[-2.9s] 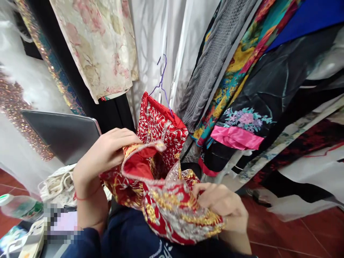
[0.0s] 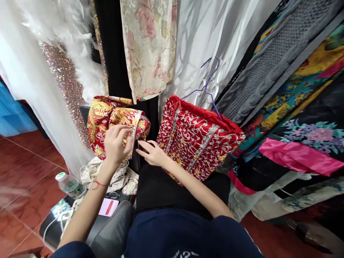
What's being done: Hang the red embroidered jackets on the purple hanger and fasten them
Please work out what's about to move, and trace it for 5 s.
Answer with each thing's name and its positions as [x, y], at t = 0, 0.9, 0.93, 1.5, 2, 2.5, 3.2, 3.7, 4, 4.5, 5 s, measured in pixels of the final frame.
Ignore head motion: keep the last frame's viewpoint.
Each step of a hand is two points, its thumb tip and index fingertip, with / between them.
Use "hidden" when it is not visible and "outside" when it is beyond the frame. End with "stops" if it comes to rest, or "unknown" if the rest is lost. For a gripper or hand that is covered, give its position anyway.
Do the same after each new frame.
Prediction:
red skirt with silver embroidery: [195, 140] [209, 136] [210, 136] [207, 140] [201, 142] [214, 140] [206, 140] [206, 140] [217, 140] [215, 139] [215, 137]
left hand: [129, 135]/[131, 133] [181, 109]/[180, 113] [183, 110]/[181, 114] [185, 115]/[183, 113] [185, 117]/[183, 113] [181, 125]/[182, 113] [177, 124]/[182, 112] [188, 118]/[182, 113] [187, 111]/[183, 116] [189, 115]/[181, 117] [190, 112]/[181, 117]
right hand: [145, 155]/[136, 151] [186, 137]/[186, 135] [184, 137]/[184, 134] [199, 150]/[196, 157] [218, 158]/[214, 162] [193, 131]/[191, 127] [204, 149]/[202, 157] [204, 153]/[206, 159] [190, 129]/[191, 129] [183, 120]/[183, 127] [185, 122]/[185, 130]

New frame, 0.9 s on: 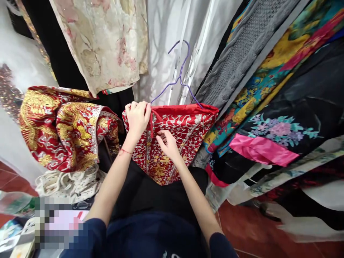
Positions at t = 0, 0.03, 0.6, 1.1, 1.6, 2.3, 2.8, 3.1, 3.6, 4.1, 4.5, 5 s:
left hand: [149, 105]/[149, 110] [150, 107]/[150, 111] [153, 112]/[152, 110] [153, 115]/[152, 110] [151, 124]/[150, 110] [146, 123]/[151, 108] [157, 116]/[151, 110] [154, 108]/[152, 113] [156, 113]/[150, 114] [158, 109]/[151, 115] [154, 108]/[149, 113] [149, 114]/[149, 111]
right hand: [157, 137]/[158, 134] [154, 137]/[156, 133] [170, 150]/[168, 158] [192, 156]/[189, 160] [161, 131]/[161, 126] [176, 149]/[176, 157] [178, 153]/[180, 158] [160, 128]/[160, 128] [151, 118]/[152, 126] [153, 121]/[153, 129] [148, 141]/[149, 148] [150, 144]/[150, 151]

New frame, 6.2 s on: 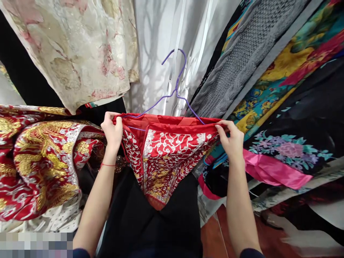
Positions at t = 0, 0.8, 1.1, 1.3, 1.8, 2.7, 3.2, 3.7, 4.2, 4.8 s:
red skirt with silver embroidery: [164, 150] [171, 173] [174, 182] [183, 197] [169, 200] [171, 194] [168, 202] [159, 256] [108, 172] outside
left hand: [118, 118]/[119, 116] [134, 137]/[135, 134] [136, 153]/[142, 152] [163, 180]/[171, 178] [167, 191]/[157, 183] [147, 168]/[145, 169] [142, 154]/[150, 152] [106, 150]/[106, 164] outside unknown
right hand: [217, 126]/[216, 125] [208, 185]/[214, 174] [215, 185]/[224, 191] [217, 200]/[234, 210] [208, 223]/[225, 234] [209, 198]/[207, 200] [190, 226]/[190, 232] unknown

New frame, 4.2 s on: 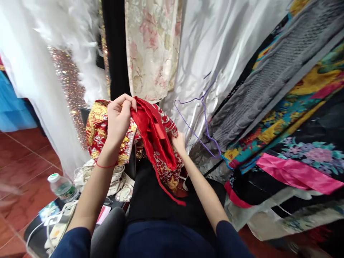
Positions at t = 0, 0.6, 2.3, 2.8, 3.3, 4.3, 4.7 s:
red skirt with silver embroidery: [159, 143] [95, 121] hidden hidden [174, 170] [177, 170] [184, 163]
left hand: [131, 101]/[133, 111] [39, 144]/[53, 137] unknown
right hand: [170, 128]/[168, 130] [128, 96]/[120, 84] unknown

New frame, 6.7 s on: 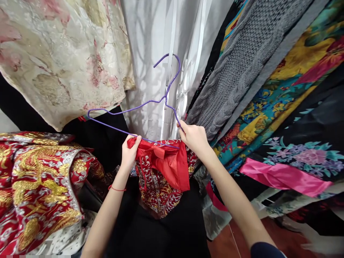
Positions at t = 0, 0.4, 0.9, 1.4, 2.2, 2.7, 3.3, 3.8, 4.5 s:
red skirt with silver embroidery: [161, 172] [159, 173] [156, 162] [158, 162] [157, 159] [156, 158] [157, 160] [157, 159] [167, 155]
purple wire hanger: [165, 98] [166, 98] [172, 99] [173, 98] stops
left hand: [140, 138]/[136, 141] [126, 147]/[126, 147] [104, 120]/[100, 124] [117, 122]/[109, 125] [107, 121]/[107, 134] [107, 125]/[110, 136] [111, 126]/[111, 138] [116, 123]/[114, 134] [140, 154]/[137, 156]
right hand: [180, 129]/[178, 125] [180, 129]/[179, 124] [193, 125]/[191, 123] [193, 126]/[193, 125] [166, 174]/[156, 175] [163, 182]/[151, 185] [136, 133]/[133, 126] [129, 129]/[131, 128] [137, 122]/[133, 122]

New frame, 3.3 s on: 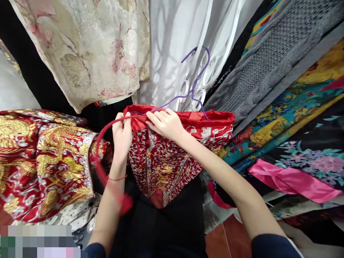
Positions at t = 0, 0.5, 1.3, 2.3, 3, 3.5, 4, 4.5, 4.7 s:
red skirt with silver embroidery: [169, 150] [170, 149] [176, 148] [180, 151] [181, 152] [179, 155] stops
left hand: [131, 112]/[128, 124] [136, 109]/[132, 120] [149, 144]/[146, 146] [152, 144]/[147, 148] [149, 141]/[145, 142] [153, 147]/[150, 146] stops
right hand: [151, 122]/[148, 116] [146, 118]/[145, 118] [153, 112]/[147, 112] [156, 113]/[151, 113] [157, 112]/[152, 112] [157, 115]/[152, 115] stops

